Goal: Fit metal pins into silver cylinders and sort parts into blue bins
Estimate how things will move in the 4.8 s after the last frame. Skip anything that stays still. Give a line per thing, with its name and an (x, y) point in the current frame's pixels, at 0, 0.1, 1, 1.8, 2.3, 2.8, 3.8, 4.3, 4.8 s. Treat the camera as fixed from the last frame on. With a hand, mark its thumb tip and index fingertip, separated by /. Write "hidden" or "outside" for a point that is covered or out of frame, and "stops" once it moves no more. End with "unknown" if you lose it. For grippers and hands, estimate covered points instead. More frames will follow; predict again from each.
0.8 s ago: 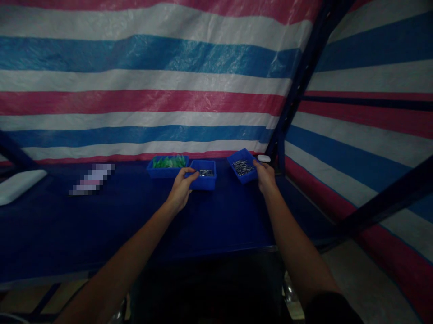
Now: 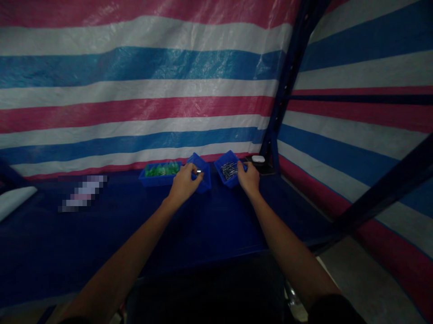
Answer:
blue plastic bin: (200, 172) (200, 173) (203, 171) (200, 172) (200, 172) (202, 172) (196, 180) (199, 163) (201, 153)
blue plastic bin: (229, 168) (227, 169) (223, 169) (222, 170) (222, 170) (224, 168) (229, 168) (238, 165) (239, 158)
left hand: (201, 174)/(197, 175) (202, 174)/(200, 175) (210, 176)/(209, 170) (208, 188)/(203, 169) (208, 189)/(205, 169) (206, 190)/(205, 170) (192, 202)/(200, 180) unknown
right hand: (239, 162)/(241, 165) (238, 162)/(240, 165) (223, 165)/(230, 163) (219, 171)/(228, 165) (221, 170)/(228, 164) (222, 170)/(229, 164) (242, 179)/(235, 164) (256, 170)/(247, 155) (252, 149)/(253, 146)

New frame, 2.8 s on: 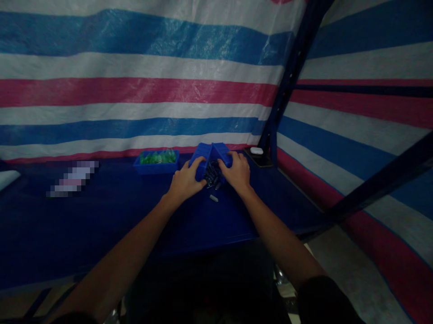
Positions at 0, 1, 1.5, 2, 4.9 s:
blue plastic bin: (201, 160) (196, 168) (198, 153) (199, 144) (194, 151)
blue plastic bin: (222, 157) (226, 156) (233, 148) (235, 142) (229, 150)
blue plastic bin: (156, 162) (156, 162) (156, 162) (156, 162) (153, 171)
left hand: (204, 179)/(203, 159) (190, 191)/(198, 169) unknown
right hand: (220, 160)/(227, 154) (241, 170)/(234, 153) (255, 161)/(247, 145) (251, 140)/(252, 137) (253, 165)/(246, 155)

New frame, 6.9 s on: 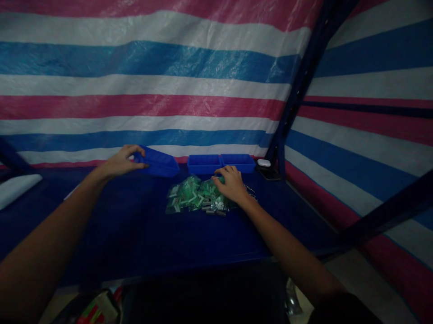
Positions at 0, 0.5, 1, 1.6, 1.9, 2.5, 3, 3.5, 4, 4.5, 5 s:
blue plastic bin: (156, 163) (169, 166) (164, 169) stops
small green bag of parts: hidden hidden hidden hidden hidden (175, 186) (192, 173) (197, 172) (180, 172) (164, 172) hidden
left hand: (147, 164)/(145, 158) (162, 167)/(162, 157) (193, 169)/(190, 161) (191, 175)/(190, 164) (180, 181)/(184, 180) (174, 183)/(171, 180) (191, 176)/(192, 175) (193, 174)/(197, 182) (170, 168)/(167, 162) (182, 185)/(178, 187) (198, 185)/(198, 184)
right hand: (214, 178)/(216, 174) (216, 161)/(223, 159) (219, 162)/(221, 157) (221, 164)/(221, 160) (228, 161)/(226, 161) (221, 172)/(224, 166) (210, 161)/(208, 165) (206, 181)/(197, 181) (202, 178)/(202, 176) (200, 180)/(199, 180) (204, 175)/(203, 174)

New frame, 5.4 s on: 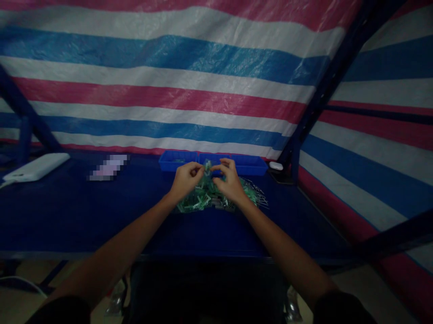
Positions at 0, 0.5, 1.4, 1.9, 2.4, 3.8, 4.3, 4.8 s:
small green bag of parts: (208, 171) (227, 133) hidden hidden hidden hidden hidden hidden
left hand: (205, 170)/(206, 172) (205, 176)/(203, 177) (204, 176)/(207, 174) (191, 171)/(197, 163) (196, 168)/(200, 168) (197, 180)/(202, 175) (195, 174)/(197, 172) (197, 165)/(201, 173)
right hand: (214, 174)/(211, 172) (223, 141)/(220, 135) (212, 163)/(210, 167) (214, 166)/(209, 163) (213, 164)/(208, 161) (204, 165)/(205, 165) (205, 167)/(206, 181) (209, 173)/(200, 170)

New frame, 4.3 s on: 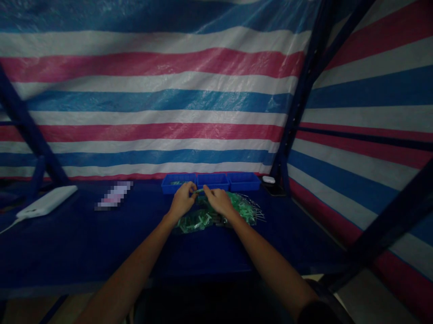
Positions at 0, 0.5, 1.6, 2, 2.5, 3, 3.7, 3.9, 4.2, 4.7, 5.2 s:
small green bag of parts: hidden hidden hidden hidden hidden (187, 209) (195, 194) (201, 192) (204, 190) hidden hidden
left hand: (196, 195)/(197, 193) (198, 186)/(201, 194) (204, 210)/(206, 205) (183, 218)/(187, 208) (183, 211)/(183, 202) (187, 207)/(182, 207) (196, 197)/(198, 189) (200, 196)/(200, 185) (198, 189)/(201, 192) (190, 182)/(191, 192) (203, 205)/(203, 206)
right hand: (204, 187)/(207, 200) (208, 193)/(200, 190) (223, 186)/(222, 186) (224, 188)/(224, 187) (212, 191)/(213, 190) (209, 193)/(207, 195) (203, 190)/(204, 202) (203, 190)/(203, 195) (210, 190)/(209, 191) (222, 181)/(219, 182) (241, 192)/(240, 188)

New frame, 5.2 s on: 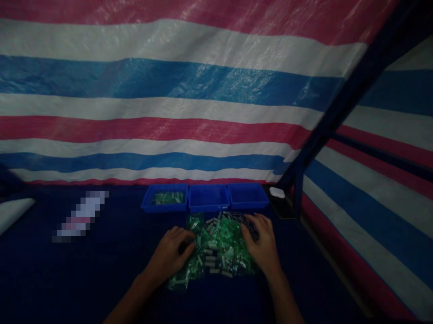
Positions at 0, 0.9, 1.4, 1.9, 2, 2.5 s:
small green bag of parts: hidden hidden (200, 238) (227, 192) (191, 187) hidden
right hand: (245, 228)/(245, 219) (228, 249)/(218, 244) (204, 251)/(199, 248) (224, 203)/(218, 192) (201, 201)/(197, 189) (255, 265)/(251, 243)

